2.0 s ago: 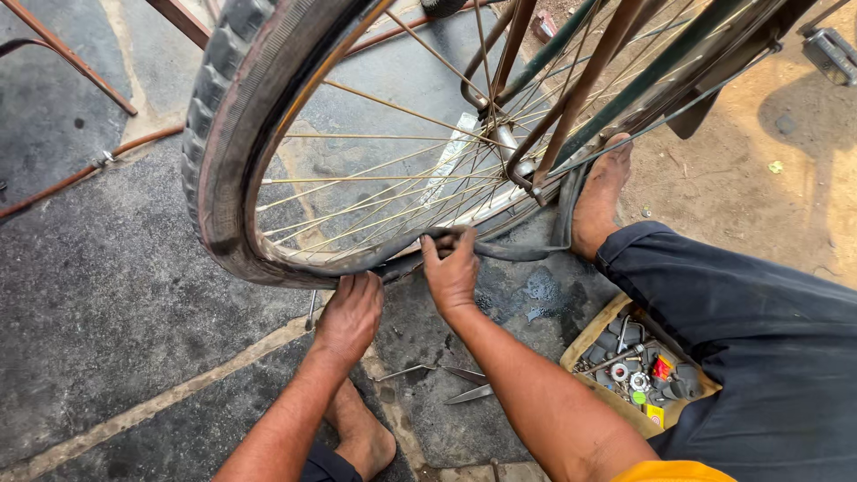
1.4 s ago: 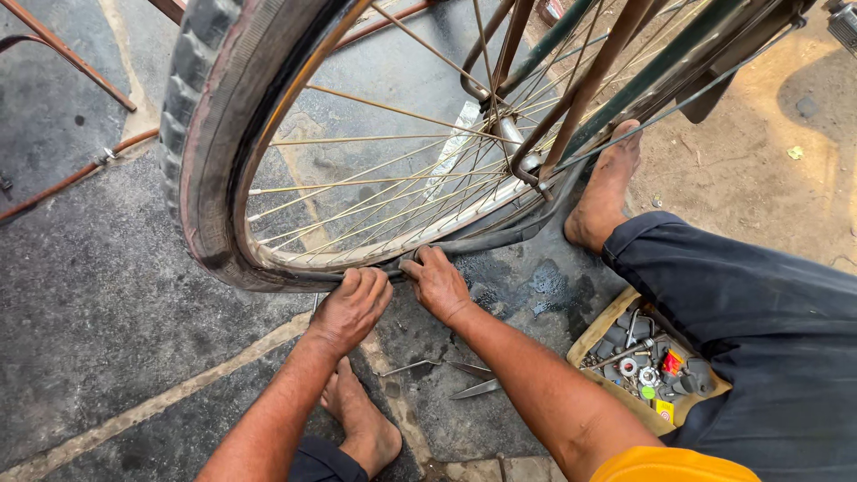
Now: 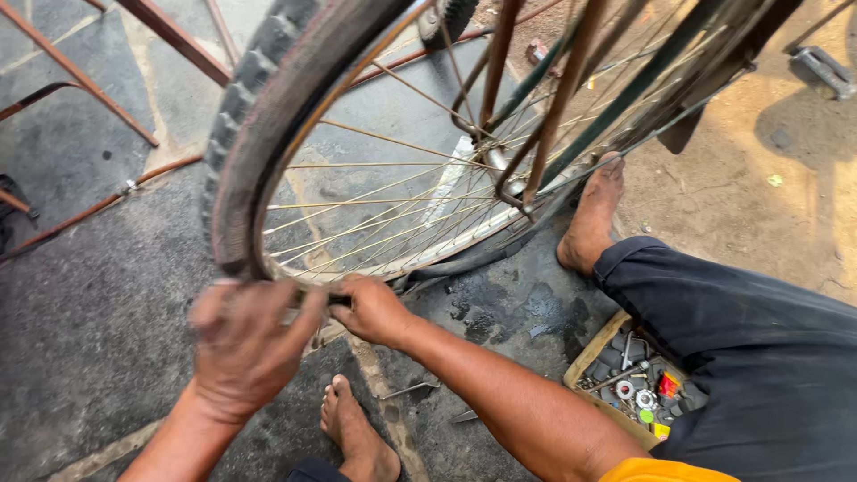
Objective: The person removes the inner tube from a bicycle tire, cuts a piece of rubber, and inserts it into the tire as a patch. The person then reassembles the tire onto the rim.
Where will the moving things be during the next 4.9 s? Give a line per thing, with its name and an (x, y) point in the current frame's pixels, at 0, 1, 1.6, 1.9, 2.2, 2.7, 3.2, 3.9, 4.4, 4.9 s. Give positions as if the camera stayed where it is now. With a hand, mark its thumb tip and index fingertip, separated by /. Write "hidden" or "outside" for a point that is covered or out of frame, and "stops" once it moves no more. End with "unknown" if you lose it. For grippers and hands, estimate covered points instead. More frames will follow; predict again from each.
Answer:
spoked bicycle wheel with tire: (462, 147) (456, 142) (467, 145) (469, 147) (469, 142) (451, 143) (459, 142) (464, 144) (457, 143) (469, 131)
black rubber inner tube: (453, 266) (440, 274) (444, 279) (441, 274) (456, 270) (440, 273) (438, 277) (435, 280) (435, 279) (441, 282)
left hand: (315, 307)/(306, 289) (272, 281)/(256, 216) (293, 257)/(264, 252) (297, 258)/(258, 238) (336, 312)/(341, 281) (330, 307)/(326, 292) (319, 318)/(327, 288) (315, 317)/(320, 293) (256, 280)/(267, 246) (264, 293)/(299, 255)
right hand: (330, 311)/(326, 293) (324, 294)/(326, 274) (419, 299)/(418, 274) (393, 293)/(393, 281) (401, 292)/(399, 277) (400, 311)/(387, 292) (371, 308)/(355, 289) (334, 302)/(331, 292) (317, 309)/(327, 280) (325, 310)/(342, 292)

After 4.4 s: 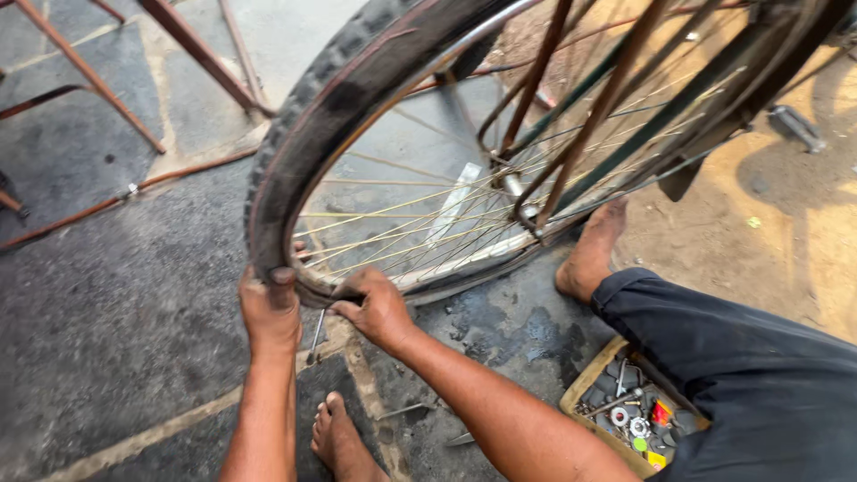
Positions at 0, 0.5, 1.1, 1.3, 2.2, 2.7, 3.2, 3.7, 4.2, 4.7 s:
spoked bicycle wheel with tire: (482, 158) (496, 147) (515, 160) (505, 155) (485, 157) (479, 158) (466, 165) (458, 165) stops
black rubber inner tube: (449, 288) (454, 291) (443, 319) (441, 307) (387, 283) (385, 292) (383, 299) (391, 294) stops
curved piece of tire rubber: hidden hidden hidden hidden hidden hidden hidden hidden (444, 355) (449, 372)
left hand: (287, 275)/(291, 244) (293, 289)/(321, 255) (341, 243)/(276, 206) (330, 237)/(265, 194) (372, 289)/(342, 291) (375, 306)/(373, 305) (370, 315)/(364, 308) stops
right hand: (330, 311)/(340, 284) (336, 313)/(353, 297) (305, 292)/(305, 271) (331, 332)/(329, 302) (411, 279)/(414, 283) (409, 293)/(405, 284) (403, 293)/(404, 290) (420, 279)/(419, 273) (428, 332)/(427, 307) (429, 320)/(413, 300)

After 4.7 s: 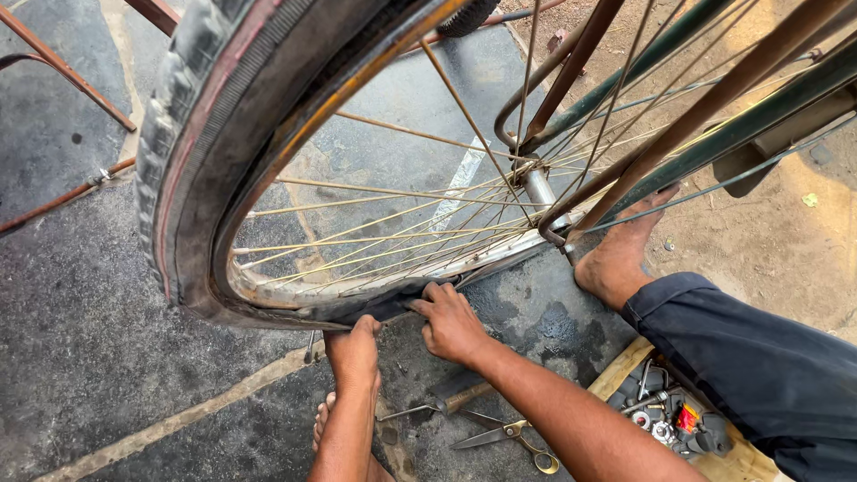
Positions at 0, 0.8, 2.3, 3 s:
curved piece of tire rubber: (458, 391) (458, 391) (411, 363) (427, 343)
left hand: (374, 321)/(365, 315) (387, 303)/(383, 301) (400, 347)/(394, 350) (414, 348)/(415, 337)
right hand: (433, 326)/(415, 303) (427, 315)/(414, 290) (434, 359)/(443, 334) (438, 337)/(437, 328)

